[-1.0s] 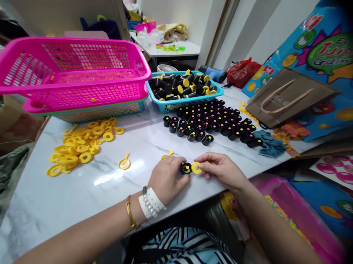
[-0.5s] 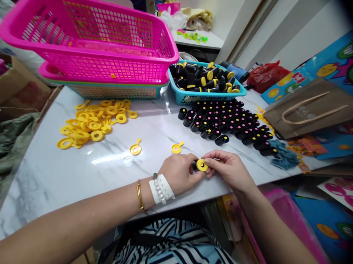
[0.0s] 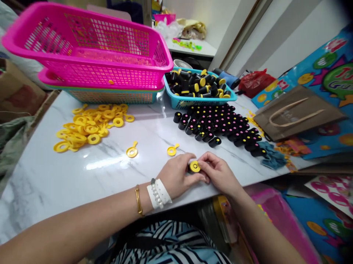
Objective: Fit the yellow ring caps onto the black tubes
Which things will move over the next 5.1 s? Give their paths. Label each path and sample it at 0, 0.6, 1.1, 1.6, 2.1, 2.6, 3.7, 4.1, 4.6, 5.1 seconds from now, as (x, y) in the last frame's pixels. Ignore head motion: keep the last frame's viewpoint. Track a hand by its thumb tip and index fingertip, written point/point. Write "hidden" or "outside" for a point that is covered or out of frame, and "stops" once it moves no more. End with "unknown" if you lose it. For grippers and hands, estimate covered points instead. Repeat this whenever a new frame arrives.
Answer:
black tube: (190, 168) (190, 166) (219, 98) hidden hidden hidden hidden hidden hidden hidden
yellow ring cap: (195, 167) (194, 167) (216, 93) hidden hidden hidden hidden hidden hidden hidden
black tube: (215, 142) (215, 142) (215, 142) (215, 142) (211, 145) (192, 166) (190, 167) (192, 167) (194, 170) (189, 168)
yellow ring cap: (172, 151) (172, 151) (172, 151) (197, 173) (220, 152) (205, 160) (196, 166) (196, 165) (197, 168) (195, 166)
left hand: (202, 173)/(196, 164) (198, 175)/(195, 171) (177, 158)/(173, 150) (203, 179)/(199, 167) (211, 156)/(206, 144) (190, 171)/(192, 165) (198, 169)/(195, 170) (199, 167)/(196, 163) (196, 173)/(193, 167) (188, 177)/(188, 165)
right hand: (198, 162)/(200, 165) (190, 165)/(197, 163) (205, 99)/(212, 97) (202, 170)/(200, 163) (218, 151)/(213, 146) (212, 160)/(207, 157) (197, 162)/(200, 162) (197, 162)/(200, 163) (200, 164)/(199, 161) (196, 168)/(198, 159)

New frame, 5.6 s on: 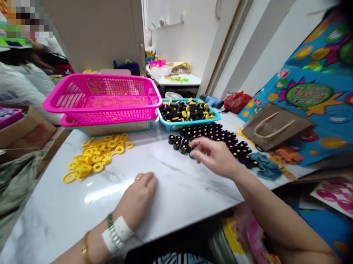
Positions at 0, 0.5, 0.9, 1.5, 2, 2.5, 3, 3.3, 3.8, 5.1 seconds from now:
black tube: (172, 139) (172, 139) (173, 141) (174, 179) (173, 180) (175, 183) (173, 180) (173, 182) (173, 182) hidden
yellow ring cap: (159, 181) (184, 184) (202, 183) (180, 178) (176, 178) (175, 179) (177, 180) (177, 181) (176, 179) hidden
left hand: (156, 188)/(160, 189) (174, 161)/(173, 156) (172, 143)/(172, 136) (177, 184)/(180, 174) (182, 186)/(180, 183) (178, 186)/(178, 185) (177, 178)/(178, 184) (181, 187)/(177, 178) (181, 189)/(178, 184) (169, 160)/(168, 156)
right hand: (193, 152)/(192, 146) (187, 188)/(185, 179) (200, 184)/(198, 182) (179, 175)/(179, 170) (173, 174)/(181, 176) (175, 174)/(182, 176) (175, 173)/(182, 176) (177, 174)/(180, 175) (170, 179)/(177, 176) (182, 173)/(184, 170)

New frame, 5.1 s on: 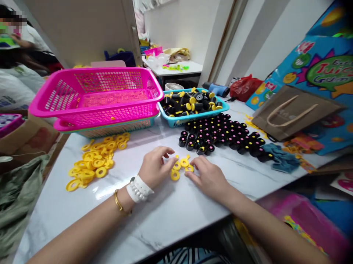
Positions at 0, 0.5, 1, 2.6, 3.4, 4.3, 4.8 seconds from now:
black tube: (182, 142) (183, 141) (196, 190) (197, 194) (197, 180) hidden hidden
yellow ring cap: (189, 169) (209, 175) (203, 190) (200, 191) (203, 179) hidden hidden
yellow ring cap: (184, 162) (184, 162) (184, 162) (184, 162) (184, 162) (191, 175) (203, 179)
left hand: (176, 159)/(174, 154) (183, 145)/(180, 141) (196, 196)/(201, 186) (201, 196)/(199, 191) unknown
right hand: (191, 172)/(193, 168) (207, 178)/(205, 169) (203, 187)/(204, 184) (197, 187)/(205, 184) (203, 180)/(201, 171) (192, 179)/(185, 170) (205, 179)/(202, 174)

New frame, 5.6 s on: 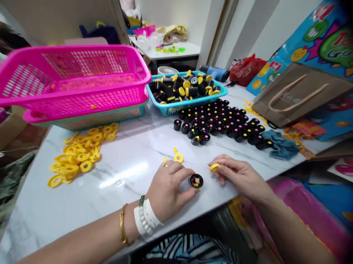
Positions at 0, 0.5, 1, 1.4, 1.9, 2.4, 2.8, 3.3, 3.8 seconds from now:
black tube: (196, 181) (191, 186) (192, 186) (192, 187) (194, 185) (193, 185) (196, 186) (193, 170) hidden
yellow ring cap: (214, 167) (193, 187) (191, 186) (192, 188) (194, 186) (196, 185) (196, 185) (196, 162) hidden
left hand: (196, 186)/(195, 176) (194, 191)/(195, 183) (195, 191)/(193, 187) (195, 190)/(192, 188) (196, 181)/(200, 184) (200, 192)/(198, 184) (199, 194)/(197, 184) unknown
right hand: (216, 170)/(208, 170) (196, 185)/(201, 180) (196, 185)/(199, 182) (195, 183)/(200, 181) (197, 182)/(202, 182) (207, 183)/(203, 175) (194, 183)/(197, 178) (201, 164)/(191, 159) (189, 94)/(188, 90)

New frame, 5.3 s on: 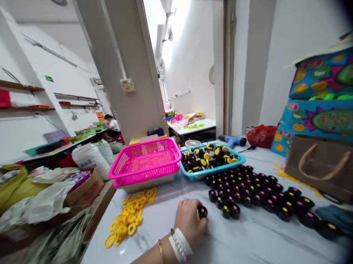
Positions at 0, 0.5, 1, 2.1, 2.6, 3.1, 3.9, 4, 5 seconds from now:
black tube: (202, 213) (229, 259) (227, 262) (226, 261) hidden hidden outside outside (223, 254)
yellow ring cap: hidden (247, 255) (236, 261) (231, 257) hidden hidden outside outside (229, 252)
left hand: (201, 220)/(203, 212) outside/(235, 261) outside outside unknown

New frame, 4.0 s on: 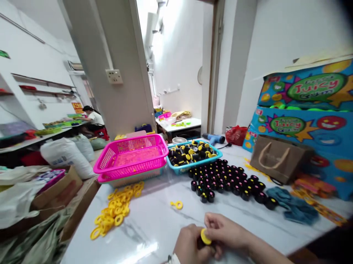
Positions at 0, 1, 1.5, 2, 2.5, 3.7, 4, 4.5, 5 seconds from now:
black tube: (201, 240) (196, 219) hidden hidden hidden hidden hidden hidden hidden
yellow ring cap: (206, 236) (200, 216) (193, 131) hidden hidden hidden hidden hidden hidden
black tube: (194, 186) (194, 186) (194, 186) (194, 186) (194, 186) (184, 190) (189, 209) (187, 213) (186, 214)
yellow ring cap: (179, 205) (179, 205) (179, 205) (179, 205) (179, 205) (223, 227) (221, 227) (195, 212) (194, 211)
right hand: (201, 235)/(206, 231) (201, 221)/(197, 209) (188, 132)/(189, 130) unknown

